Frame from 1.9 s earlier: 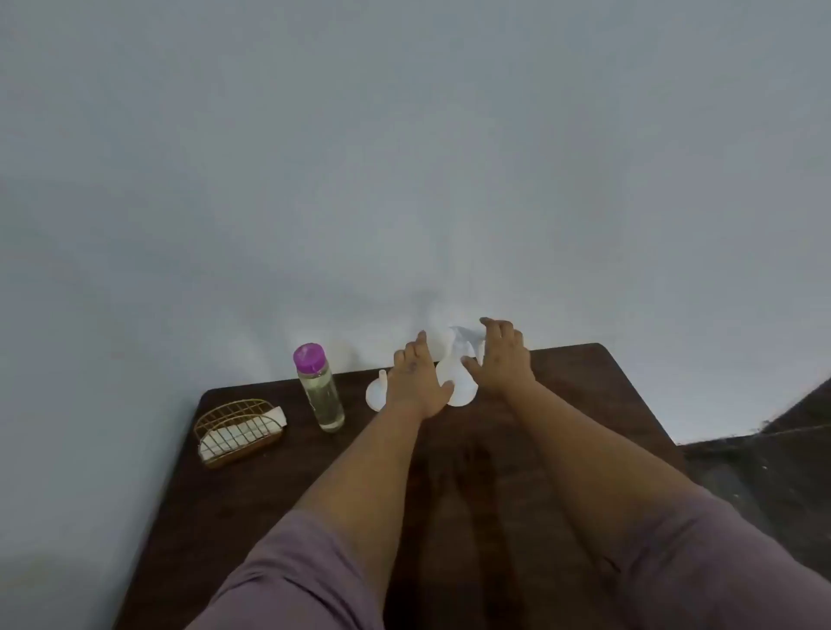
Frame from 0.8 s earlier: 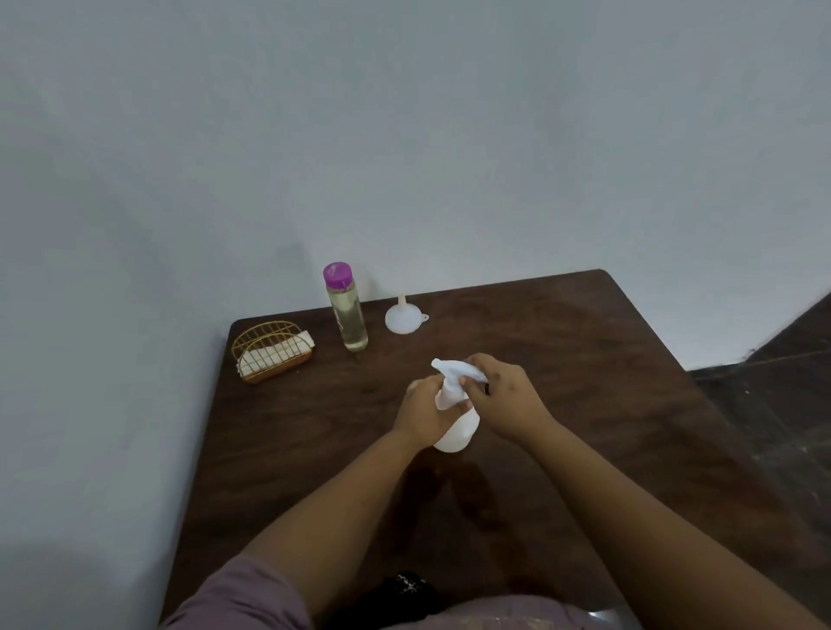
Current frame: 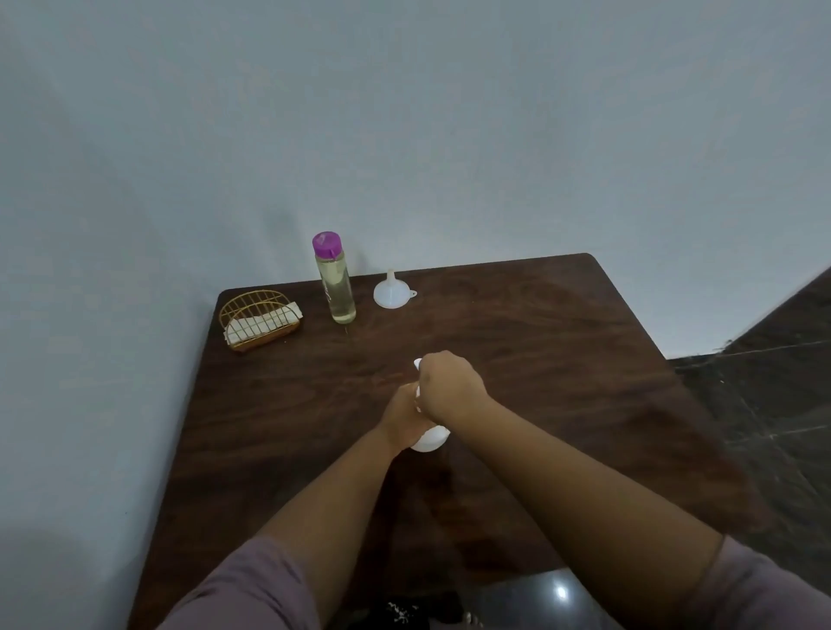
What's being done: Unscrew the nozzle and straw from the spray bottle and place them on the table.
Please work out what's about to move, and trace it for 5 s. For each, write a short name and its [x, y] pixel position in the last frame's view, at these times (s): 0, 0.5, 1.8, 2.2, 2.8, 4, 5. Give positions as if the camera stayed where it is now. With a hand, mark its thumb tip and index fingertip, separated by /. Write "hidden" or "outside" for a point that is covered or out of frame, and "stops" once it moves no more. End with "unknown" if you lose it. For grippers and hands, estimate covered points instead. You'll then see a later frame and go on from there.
white plastic spray bottle body: [431, 436] [434, 433] [428, 448] [432, 443] [433, 436] [426, 436] [416, 419]
white spray nozzle with straw: [419, 368] [418, 392] [443, 374] [432, 378] [455, 328] [571, 310] [607, 327]
left hand: [438, 414]/[444, 407] [463, 412]/[431, 384] [432, 401]/[434, 403] [428, 407]/[418, 386] [457, 419]/[441, 407] [440, 414]/[422, 398] [448, 386]/[430, 358]
right hand: [428, 386]/[427, 389] [431, 386]/[404, 381] [413, 397]/[438, 381] [423, 404]/[426, 385] [437, 346]/[444, 315] [509, 306]/[510, 295] [522, 313]/[525, 305]

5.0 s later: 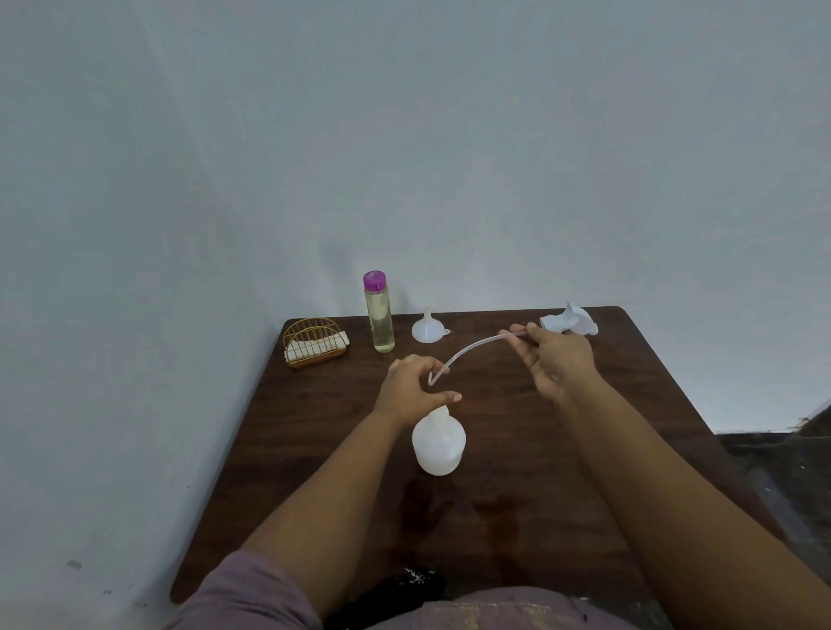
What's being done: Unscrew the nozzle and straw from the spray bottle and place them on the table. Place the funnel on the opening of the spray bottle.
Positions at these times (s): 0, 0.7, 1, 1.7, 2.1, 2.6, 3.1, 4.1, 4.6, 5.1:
white spray nozzle with straw: [567, 321] [634, 350] [609, 390] [598, 430] [596, 432] [548, 366] stops
white plastic funnel: [428, 329] [428, 329] [428, 329] [428, 329] [428, 329] [428, 329] [428, 329] [428, 329] [424, 337] [430, 351]
left hand: [461, 393]/[448, 369] [549, 356]/[558, 360] [551, 384]/[552, 378] [552, 427]/[542, 412] [558, 432]/[536, 406] [528, 383]/[510, 356] [448, 341]/[434, 327] [417, 367]/[405, 352] [404, 364]/[393, 354] [413, 354]/[400, 340]
right hand: [524, 329]/[526, 323] [576, 355]/[591, 349] [615, 407]/[600, 409] [598, 465]/[612, 469] [598, 466]/[618, 468] [531, 404]/[547, 389] [484, 362]/[489, 354] [418, 337]/[445, 315] [412, 344]/[433, 323] [422, 333]/[443, 347]

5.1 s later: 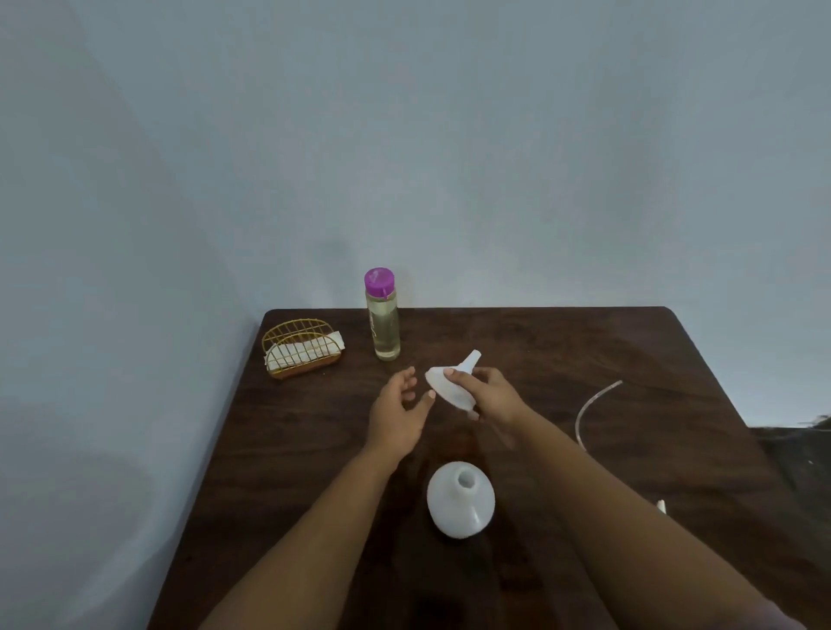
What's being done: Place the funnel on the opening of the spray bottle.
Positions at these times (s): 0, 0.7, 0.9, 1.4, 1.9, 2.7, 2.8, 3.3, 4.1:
white plastic funnel: [452, 382] [475, 439] [480, 447] [470, 459] [469, 462] [514, 446] stops
left hand: [432, 391]/[413, 366] [465, 431]/[460, 431] [459, 440]/[466, 438] [452, 456]/[449, 448] [454, 453]/[454, 455] [495, 436]/[494, 440] [492, 433]/[492, 438] [495, 432]/[494, 433] [464, 412]/[463, 419]
right hand: [445, 367]/[466, 372] [491, 438]/[484, 441] [493, 443]/[485, 449] [484, 456]/[482, 451] [472, 457]/[476, 454] [525, 437]/[525, 431] [522, 438]/[521, 434] [532, 430]/[526, 433] [531, 407]/[539, 401]

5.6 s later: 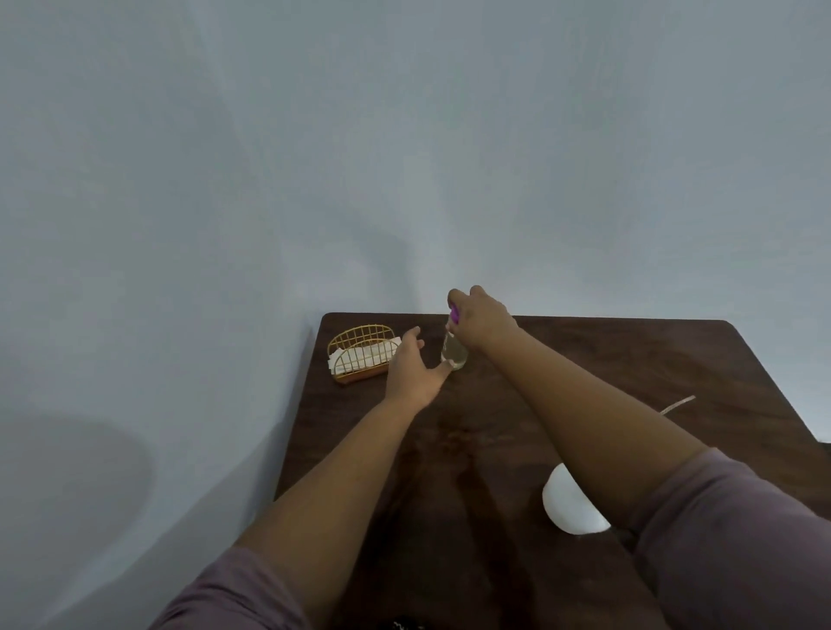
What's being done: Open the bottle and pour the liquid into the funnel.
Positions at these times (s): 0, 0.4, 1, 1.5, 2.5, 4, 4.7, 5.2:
clear bottle of yellowish liquid: [454, 346] [479, 441] [493, 546] [488, 535] stops
purple bottle cap: [456, 314] [474, 395] [487, 508] [496, 511] hidden [486, 517] [492, 514] [497, 509]
left hand: [453, 361]/[417, 327] [499, 442]/[462, 386] [504, 527]/[489, 489] [511, 530]/[497, 490] [507, 530]/[494, 489] [514, 533]/[500, 482] [516, 533]/[503, 492] [521, 539]/[501, 488]
right hand: [449, 320]/[455, 304] [467, 404]/[474, 393] [486, 523]/[474, 483] [509, 555]/[456, 453] [474, 508]/[483, 465] [470, 534]/[456, 475] [498, 539]/[461, 485] [505, 530]/[471, 492]

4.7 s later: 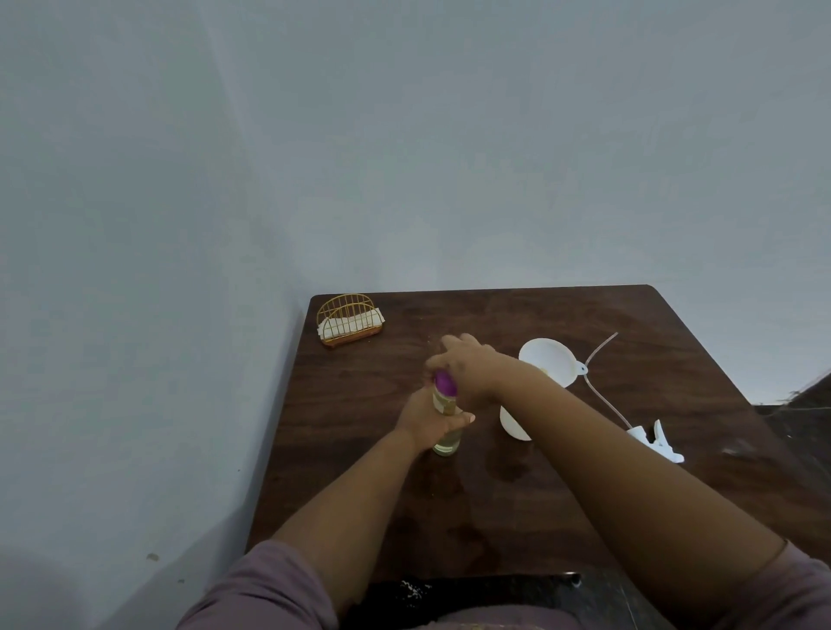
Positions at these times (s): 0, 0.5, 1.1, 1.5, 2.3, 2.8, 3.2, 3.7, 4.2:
clear bottle of yellowish liquid: [447, 423] [448, 420] [449, 407] [449, 406] [495, 417] [601, 425] [648, 409] [620, 355] [600, 327]
purple bottle cap: [445, 383] [448, 376] [494, 382] [498, 461] [505, 459] stops
left hand: [470, 417]/[461, 394] [474, 419]/[459, 390] [475, 420]/[453, 382] [475, 419]/[450, 384] [514, 435]/[506, 398] [626, 446]/[616, 403] [588, 408]/[558, 363] [569, 399]/[527, 336] [561, 392]/[532, 333]
right hand: [451, 401]/[423, 370] [455, 393]/[429, 370] [485, 392]/[502, 370] [485, 478]/[499, 444] [485, 440]/[503, 399] [585, 444]/[599, 399] [623, 420]/[639, 381] [606, 367]/[606, 327] [598, 351]/[585, 316]

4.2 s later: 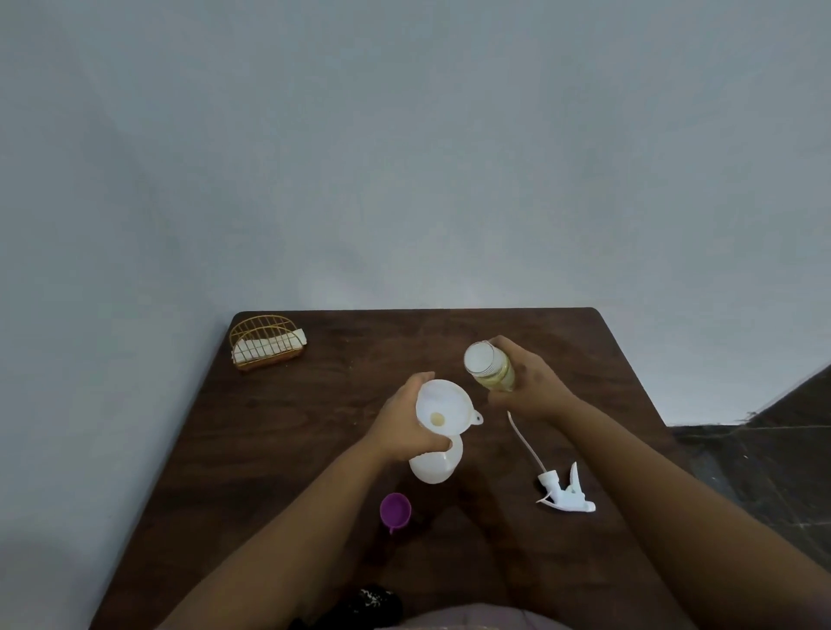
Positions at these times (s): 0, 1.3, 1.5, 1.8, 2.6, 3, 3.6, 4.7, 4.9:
right hand: [493, 397]/[482, 358] [471, 395]/[458, 363] [469, 395]/[458, 362] [465, 399]/[455, 364] [469, 397]/[455, 366] [464, 398]/[454, 366] [464, 399]/[453, 365] [472, 398]/[453, 364] [471, 400]/[454, 367]

